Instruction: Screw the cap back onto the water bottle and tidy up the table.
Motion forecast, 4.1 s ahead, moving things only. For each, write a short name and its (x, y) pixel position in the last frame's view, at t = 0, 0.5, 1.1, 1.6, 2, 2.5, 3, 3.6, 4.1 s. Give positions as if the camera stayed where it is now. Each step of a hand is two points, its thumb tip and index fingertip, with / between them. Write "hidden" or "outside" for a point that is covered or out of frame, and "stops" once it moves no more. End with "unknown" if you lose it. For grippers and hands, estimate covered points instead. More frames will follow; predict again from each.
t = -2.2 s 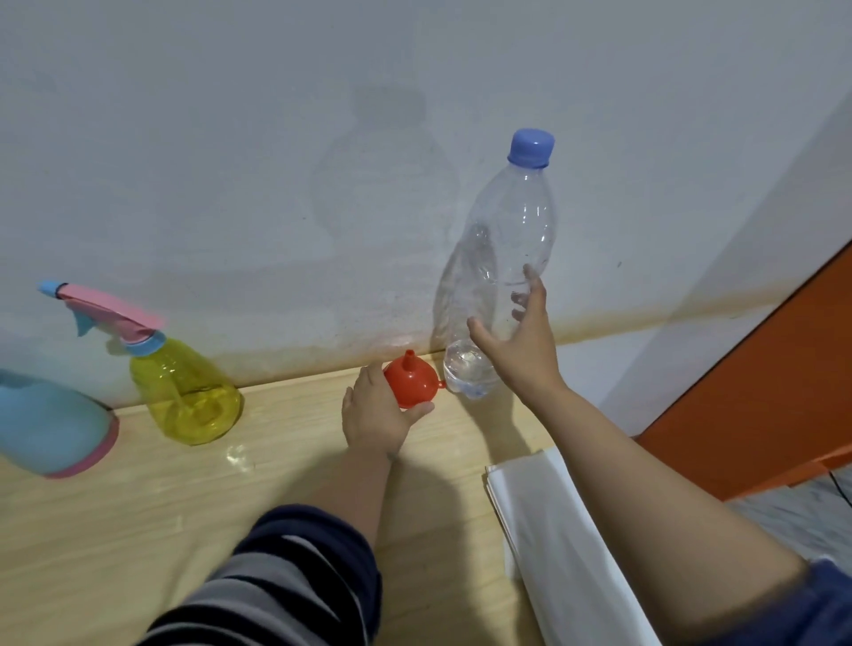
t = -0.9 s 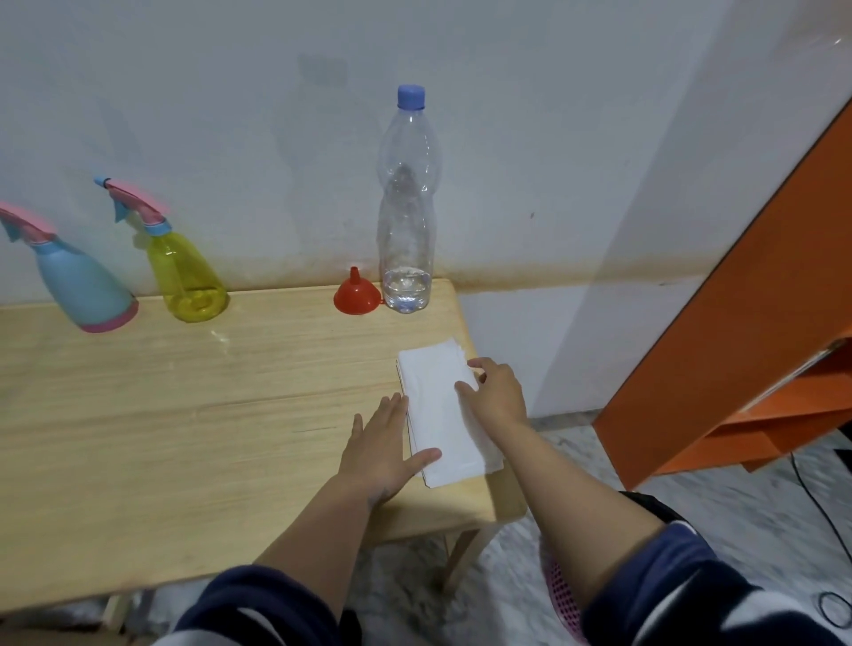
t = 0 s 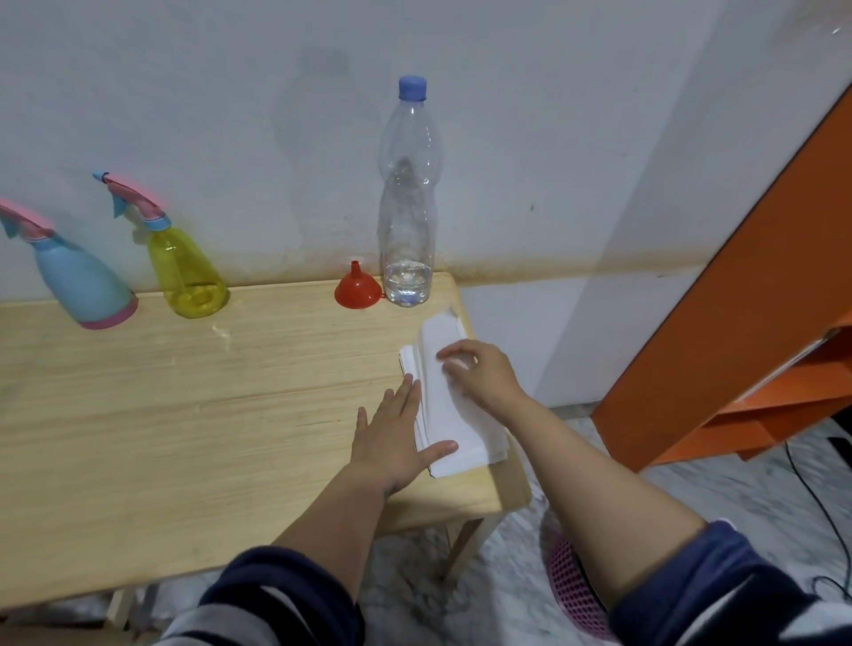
white paper towel sheet: (457, 396) (470, 377) (496, 363) (456, 359) (344, 339) (154, 379) (120, 376) (140, 373) (114, 397)
left hand: (453, 438)/(414, 376) (461, 454)/(425, 384) (460, 456)/(426, 384) (377, 361)/(375, 317) (259, 323)/(256, 308) (67, 348)/(100, 330) (88, 372)/(84, 332) (108, 369)/(111, 340) (82, 433)/(77, 397)
right hand: (454, 366)/(437, 356) (476, 347)/(460, 308) (457, 332)/(444, 271) (446, 316)/(404, 275) (345, 314)/(275, 293) (215, 325)/(171, 323) (153, 344)/(139, 318) (151, 364)/(175, 336) (120, 423)/(160, 385)

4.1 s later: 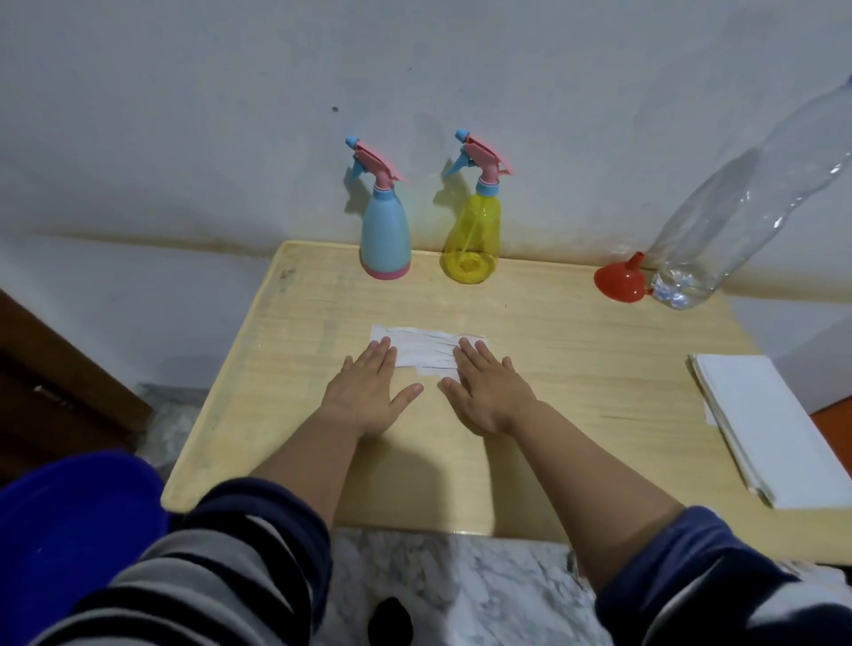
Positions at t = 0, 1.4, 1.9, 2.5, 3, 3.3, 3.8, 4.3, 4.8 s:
white paper towel sheet: (429, 350) (439, 465) (467, 409) (520, 300) (521, 307) (531, 347) (549, 431) (562, 493) (603, 482)
left hand: (416, 381)/(391, 343) (399, 483)/(395, 431) (416, 406)/(432, 380) (494, 304)/(488, 285) (513, 329)/(488, 298) (521, 373)/(493, 337) (541, 476)/(506, 422) (512, 542)/(517, 487) (528, 489)/(539, 495)
right hand: (445, 378)/(459, 346) (488, 496)/(480, 460) (532, 430)/(504, 399) (561, 309)/(545, 302) (544, 324)/(543, 303) (552, 370)/(554, 344) (577, 467)/(579, 429) (599, 540)/(591, 491) (675, 506)/(632, 470)

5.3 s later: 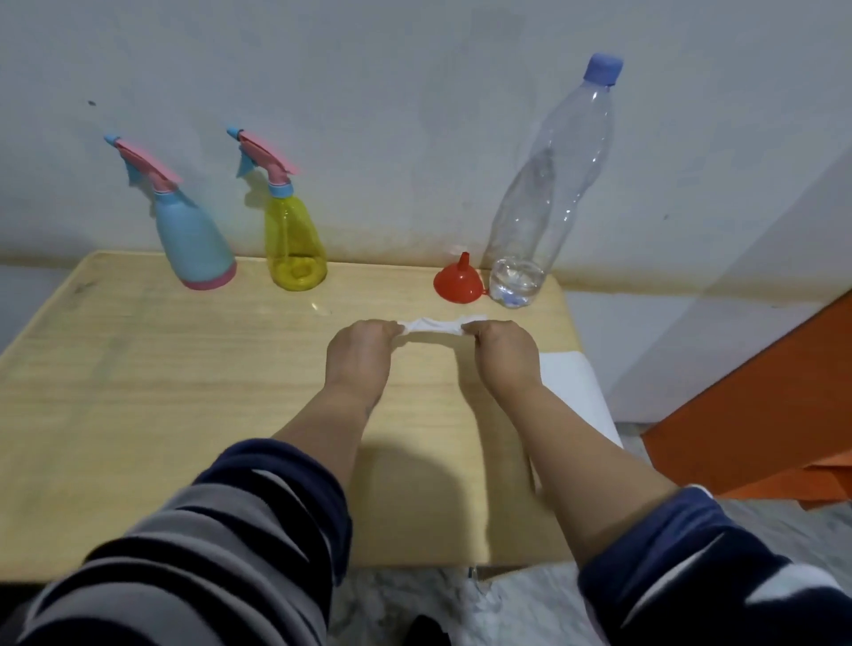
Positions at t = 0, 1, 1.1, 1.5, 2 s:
white paper towel sheet: (435, 326) (430, 380) (429, 406) (429, 513) (452, 549)
left hand: (391, 333)/(401, 327) (422, 407)/(402, 375) (419, 440)/(400, 402) (411, 577)/(399, 500) (371, 564)/(403, 542)
right hand: (488, 338)/(467, 317) (449, 408)/(447, 378) (449, 437)/(448, 404) (446, 566)/(451, 513) (527, 584)/(487, 540)

